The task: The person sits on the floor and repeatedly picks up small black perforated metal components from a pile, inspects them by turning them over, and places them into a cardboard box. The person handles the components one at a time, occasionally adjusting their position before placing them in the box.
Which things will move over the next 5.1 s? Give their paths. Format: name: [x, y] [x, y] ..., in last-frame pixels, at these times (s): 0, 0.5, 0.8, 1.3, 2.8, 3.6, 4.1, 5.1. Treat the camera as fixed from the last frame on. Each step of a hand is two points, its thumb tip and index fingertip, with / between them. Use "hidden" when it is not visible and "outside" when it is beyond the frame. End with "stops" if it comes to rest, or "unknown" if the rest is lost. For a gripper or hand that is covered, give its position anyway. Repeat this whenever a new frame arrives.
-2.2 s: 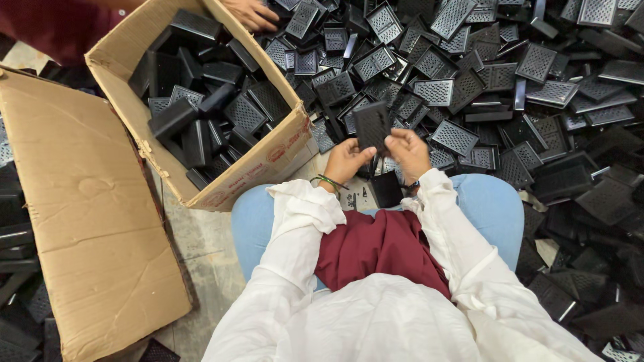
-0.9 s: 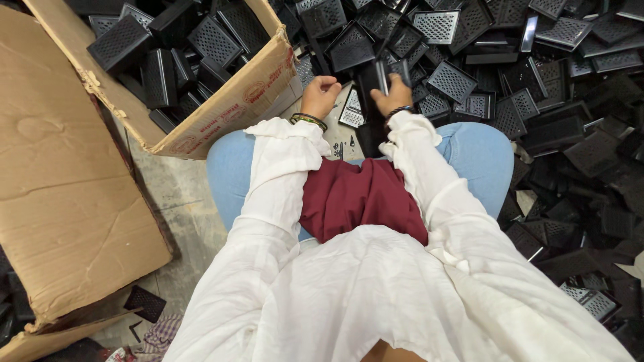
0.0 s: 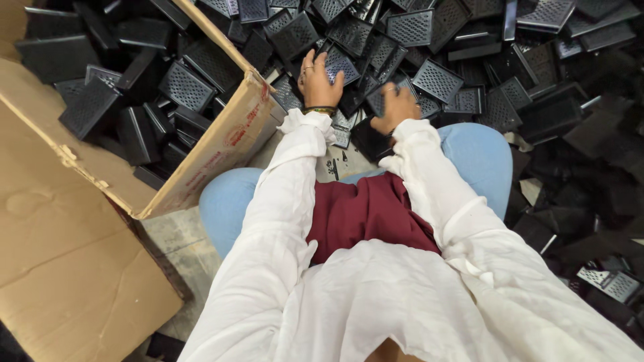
black perforated case: [386, 99] [352, 107] [339, 107] [329, 79] [326, 127] [351, 115] hidden hidden
left hand: [344, 69]/[324, 46] [354, 70]/[364, 74] [334, 66]/[339, 56] [311, 52]/[327, 56] [314, 102]/[311, 91] [353, 130]/[347, 107] [193, 60]/[122, 54] [303, 97]/[299, 82]
right hand: [376, 122]/[387, 91] [355, 105]/[370, 68] [348, 114]/[354, 72] [372, 80]/[370, 65] [322, 141]/[321, 114] [364, 100]/[355, 94] [363, 113]/[364, 101] [382, 116]/[385, 92]

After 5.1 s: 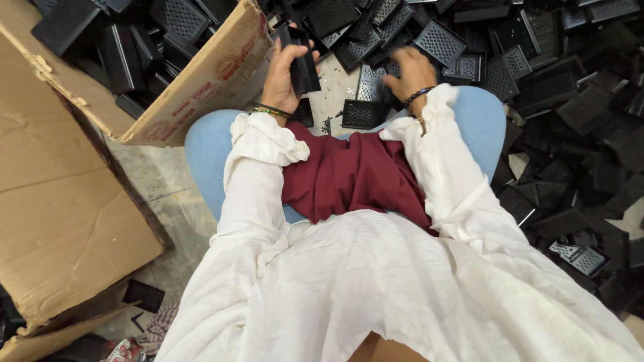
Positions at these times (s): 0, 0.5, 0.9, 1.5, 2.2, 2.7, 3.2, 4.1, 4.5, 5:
black perforated case: [300, 62] [306, 84] [324, 98] [326, 67] [322, 76] [324, 33] [269, 6] outside stops
black perforated case: hidden hidden hidden hidden hidden hidden [286, 111] [308, 82] [321, 91] [315, 64]
left hand: [301, 45]/[298, 30] [304, 48]/[302, 45] [340, 57]/[338, 64] [295, 34]/[317, 36] [314, 44]/[312, 35] [332, 54]/[328, 42] outside [309, 50]/[299, 41] [337, 52]/[326, 46] [288, 29]/[314, 31]
right hand: [380, 77]/[385, 52] [374, 71]/[372, 67] [369, 29]/[373, 19] [327, 79]/[332, 54] [318, 86]/[320, 63] [350, 57]/[348, 46] [295, 119]/[293, 112] [349, 43]/[342, 31] [349, 44]/[353, 33] [326, 74]/[330, 55]

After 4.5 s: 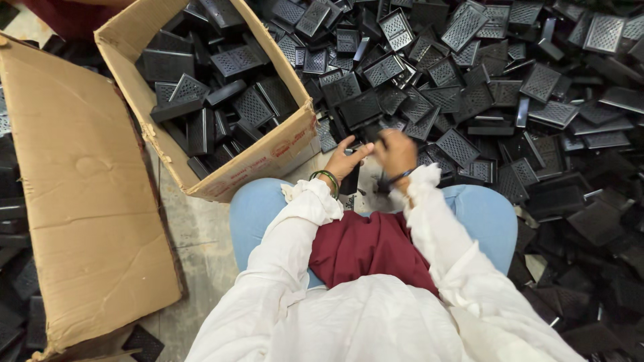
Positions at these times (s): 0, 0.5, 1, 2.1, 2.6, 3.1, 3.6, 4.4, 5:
black perforated case: [349, 173] [348, 151] [355, 156] hidden hidden hidden hidden hidden hidden
black perforated case: hidden hidden hidden hidden [343, 120] [367, 151] [347, 154] [355, 147] [357, 147]
left hand: [367, 144]/[358, 138] [330, 123]/[350, 126] [357, 137]/[356, 129] [325, 118]/[331, 123] [357, 133]/[355, 133] [372, 138]/[370, 125] [352, 122]/[357, 128] [331, 117]/[356, 121] [336, 122]/[353, 122]
right hand: [378, 140]/[382, 132] [356, 160]/[361, 146] [349, 166]/[356, 146] [384, 144]/[390, 127] [371, 136]/[362, 106] [359, 162]/[369, 129] [379, 147]/[375, 140] [353, 162]/[360, 144] [354, 167]/[361, 147]

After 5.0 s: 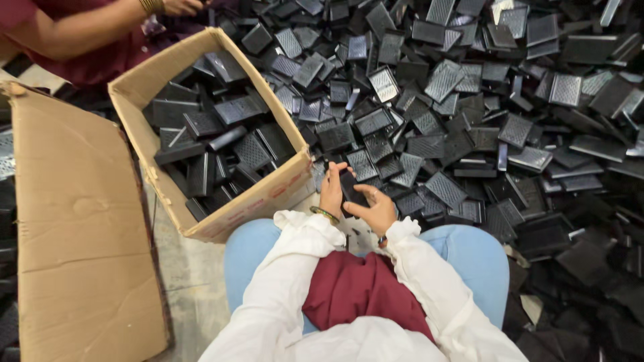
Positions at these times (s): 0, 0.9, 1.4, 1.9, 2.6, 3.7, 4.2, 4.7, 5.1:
black perforated case: [351, 189] [355, 174] [176, 128] [176, 128] hidden hidden hidden hidden hidden
black perforated case: hidden hidden [341, 170] [341, 170] [341, 203] [346, 193] [353, 202] [345, 196] [354, 168]
left hand: [330, 164]/[346, 164] [355, 171]/[351, 164] [310, 161]/[321, 163] [349, 179]/[345, 178] [345, 179]/[342, 175] [327, 164]/[347, 168] [353, 181]/[349, 171] [345, 179]/[345, 164] [364, 180]/[357, 178]
right hand: [348, 207]/[355, 188] [375, 186]/[374, 180] [357, 181]/[362, 174] [368, 183]/[372, 181] [383, 188]/[396, 157] [347, 208]/[352, 191] [347, 214]/[351, 196] [364, 201]/[359, 192] [388, 188]/[388, 180]

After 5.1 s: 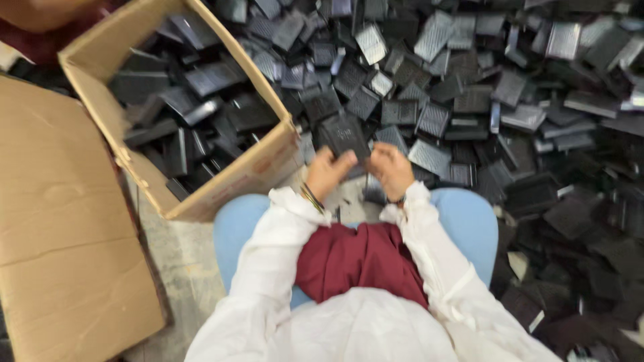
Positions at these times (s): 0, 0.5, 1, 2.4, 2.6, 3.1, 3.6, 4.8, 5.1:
black perforated case: hidden [349, 132] [344, 176] [336, 155] [340, 157] [340, 160] [342, 159] [347, 163] [349, 179]
left hand: [352, 149]/[346, 147] [303, 142]/[308, 137] [350, 158]/[348, 155] [313, 135]/[329, 133] [315, 135]/[331, 133] [321, 135]/[334, 134] [324, 136]/[337, 135] [332, 140]/[344, 144] [347, 152]/[345, 151]
right hand: [378, 156]/[378, 148] [347, 147]/[347, 137] [354, 196]/[351, 189] [334, 175]/[341, 155] [336, 175]/[343, 157] [338, 178]/[345, 160] [342, 178]/[347, 162] [346, 180]/[352, 164] [342, 179]/[349, 167]

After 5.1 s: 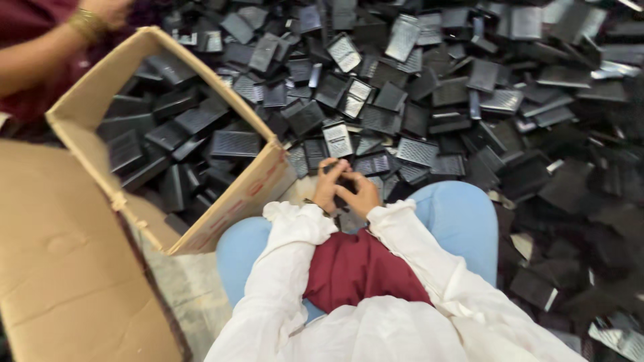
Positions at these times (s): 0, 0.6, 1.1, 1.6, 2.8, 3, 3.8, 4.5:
black perforated case: [344, 186] [322, 179] [338, 157] [358, 168] hidden hidden hidden hidden
left hand: [338, 160]/[336, 160] [303, 156]/[315, 157] [340, 172]/[336, 163] [349, 174]/[349, 169] [372, 222]/[364, 201] [386, 205]/[371, 206] [396, 204]/[392, 214] [398, 202]/[402, 216]
right hand: [337, 188]/[343, 175] [341, 189]/[334, 184] [354, 169]/[355, 162] [373, 151]/[367, 148] [476, 291]/[476, 297] [463, 264]/[459, 266] [453, 313]/[454, 309] [484, 278]/[463, 278]

